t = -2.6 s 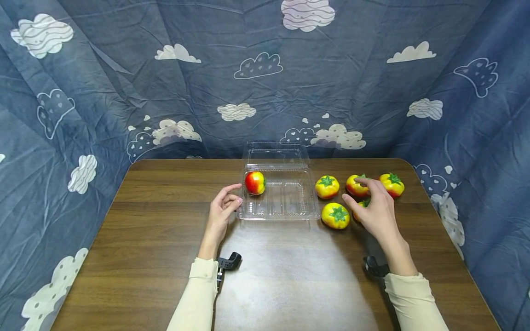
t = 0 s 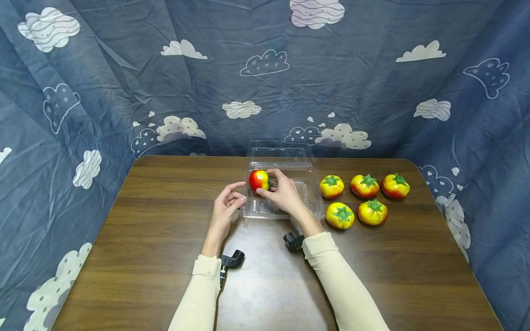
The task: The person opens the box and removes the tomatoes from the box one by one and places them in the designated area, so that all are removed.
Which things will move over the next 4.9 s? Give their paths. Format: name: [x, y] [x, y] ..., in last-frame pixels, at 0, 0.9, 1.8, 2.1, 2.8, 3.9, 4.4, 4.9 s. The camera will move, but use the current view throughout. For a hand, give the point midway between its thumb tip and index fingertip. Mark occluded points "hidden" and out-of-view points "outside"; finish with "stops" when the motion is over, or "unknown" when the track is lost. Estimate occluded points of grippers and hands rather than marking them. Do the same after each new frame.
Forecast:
yellow-red tomato with green stem: [259, 181] [259, 187] [273, 186] [278, 189] [291, 187] [335, 186] [358, 188] [383, 192]
right hand: [269, 182] [268, 187] [279, 185] [282, 187] [295, 186] [336, 183] [360, 185] [384, 188]

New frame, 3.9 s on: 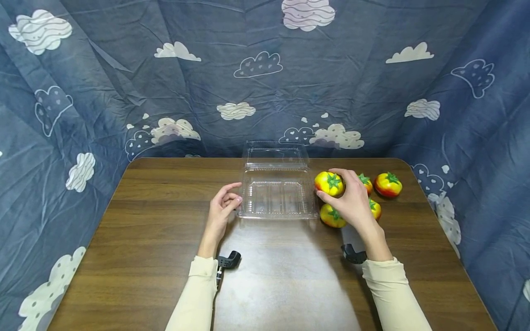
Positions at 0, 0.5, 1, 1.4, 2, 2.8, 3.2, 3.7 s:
yellow-red tomato with green stem: [329, 185] [352, 187] [375, 191] [392, 194] [405, 200] [398, 208] stops
right hand: [330, 182] [353, 184] [377, 186] [395, 189] [405, 194] [398, 205] [397, 206] [398, 199]

